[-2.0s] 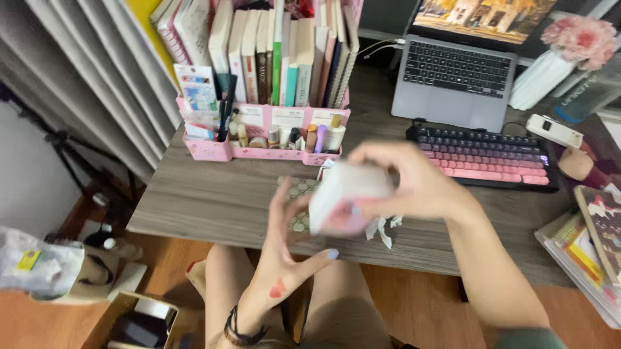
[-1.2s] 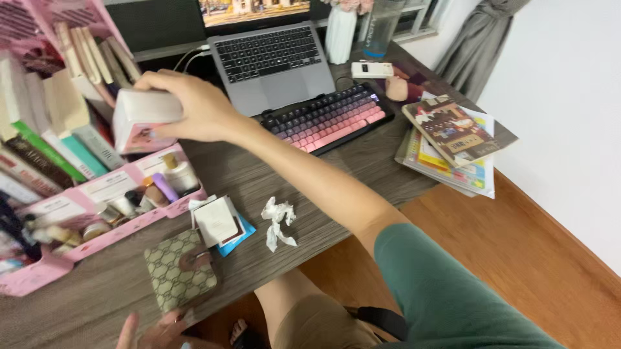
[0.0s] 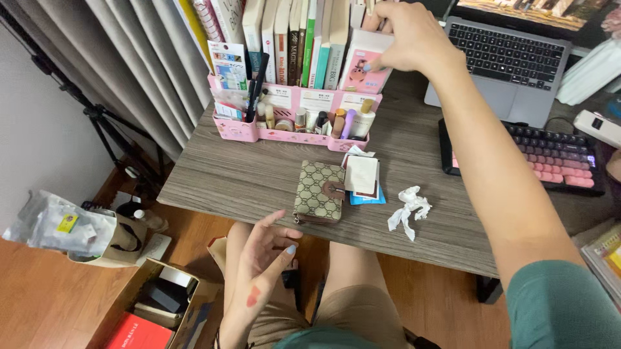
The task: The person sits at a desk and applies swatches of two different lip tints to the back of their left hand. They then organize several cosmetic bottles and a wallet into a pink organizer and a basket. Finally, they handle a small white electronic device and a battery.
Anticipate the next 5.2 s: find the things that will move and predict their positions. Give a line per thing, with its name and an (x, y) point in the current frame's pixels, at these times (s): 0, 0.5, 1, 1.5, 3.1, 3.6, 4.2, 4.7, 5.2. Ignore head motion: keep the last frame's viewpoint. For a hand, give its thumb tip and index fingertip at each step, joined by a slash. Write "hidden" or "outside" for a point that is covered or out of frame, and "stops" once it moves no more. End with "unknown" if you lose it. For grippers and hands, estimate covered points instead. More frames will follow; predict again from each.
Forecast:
white plastic box with pink label: (367, 62) (366, 67) (367, 65) (409, 17) (531, 246) stops
white remote control: (600, 128) (600, 128) (600, 128) (600, 128) (600, 128) (617, 113) outside outside (549, 151)
left hand: (293, 251)/(284, 212) (294, 253)/(287, 219) (274, 232)/(275, 216) (278, 236)/(282, 213) (367, 235)/(367, 217) unknown
right hand: (373, 70)/(373, 35) (368, 76)/(368, 45) (370, 68)/(368, 39) (393, 26)/outside (619, 150)/outside (620, 137)/outside (614, 125)/outside (606, 124)/(602, 101) (532, 139)/(516, 138)

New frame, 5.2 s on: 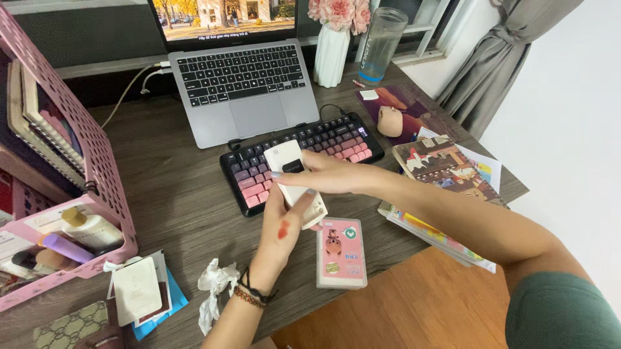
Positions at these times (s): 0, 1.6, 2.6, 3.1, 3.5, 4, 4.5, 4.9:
white remote control: (296, 182) hidden hidden hidden hidden outside outside outside
white battery cover: (369, 95) (369, 95) (358, 95) (358, 81) (359, 68) (260, 253) (247, 259) hidden
red and silver battery: hidden hidden hidden hidden hidden (273, 235) (264, 235) (240, 266)
right hand: (279, 178)/(281, 169) (367, 106)/(376, 98) (355, 95)/(372, 95) (358, 95)/(374, 89) (358, 73)/(365, 68) (265, 252)/(272, 242) (252, 253)/(258, 228) (216, 275)/(215, 269)

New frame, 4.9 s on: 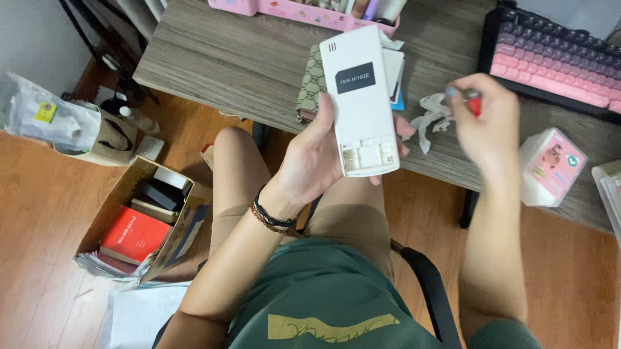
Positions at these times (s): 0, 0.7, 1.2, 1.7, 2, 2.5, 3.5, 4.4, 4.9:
white remote control: (359, 102) (343, 64) (331, 74) (323, 84) (318, 101) (310, 121) (313, 119) (322, 106) (322, 98)
red and silver battery: (474, 104) (452, 119) (465, 97) (481, 70) (457, 77) (416, 105) (399, 105) (391, 140) (371, 141)
red and silver battery: hidden hidden (431, 69) (411, 94) stops
left hand: (317, 94)/(391, 104) (292, 67)/(374, 58) (292, 71)/(365, 76) (287, 77)/(351, 79) (283, 92)/(345, 95) (274, 111)/(337, 118) (275, 110)/(341, 117) (285, 100)/(348, 100) (285, 98)/(351, 98)
right hand: (448, 94)/(447, 90) (440, 102)/(436, 106) (427, 65)/(430, 65) (504, 30)/(464, 60) (490, 60)/(446, 70) (438, 87)/(411, 90) (413, 113)/(421, 104) (406, 132)/(404, 127) (386, 138)/(381, 130)

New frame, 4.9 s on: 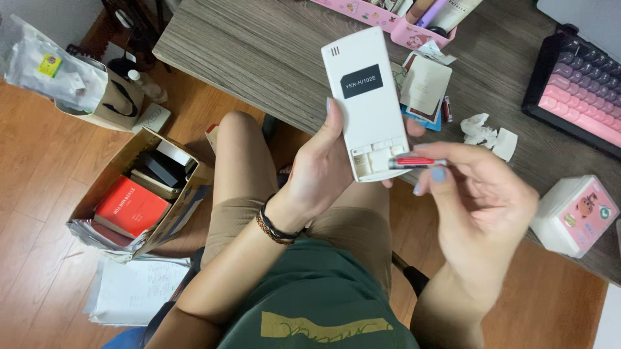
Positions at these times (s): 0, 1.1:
white remote control: (368, 105) (354, 103)
red and silver battery: (416, 162) (391, 160)
left hand: (328, 100)/(398, 109) (321, 117)/(391, 100)
right hand: (434, 162)/(429, 151) (411, 151)/(430, 148)

